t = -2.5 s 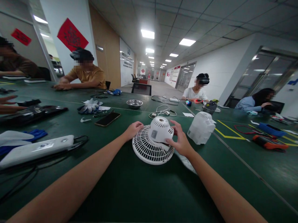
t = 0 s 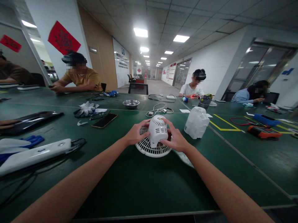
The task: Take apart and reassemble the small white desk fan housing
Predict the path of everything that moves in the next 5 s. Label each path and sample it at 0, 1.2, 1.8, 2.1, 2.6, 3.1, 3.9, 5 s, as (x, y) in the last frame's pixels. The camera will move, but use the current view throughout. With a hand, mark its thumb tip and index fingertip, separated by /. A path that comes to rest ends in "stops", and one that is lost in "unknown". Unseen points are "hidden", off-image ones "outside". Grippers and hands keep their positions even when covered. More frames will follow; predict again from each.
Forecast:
left hand: (151, 133)/(153, 119) (153, 145)/(154, 119) (145, 128)/(145, 116) (142, 125)/(143, 120) stops
right hand: (161, 141)/(163, 119) (160, 144)/(159, 122) (165, 136)/(165, 118) (166, 136)/(165, 118) (161, 137)/(165, 117) stops

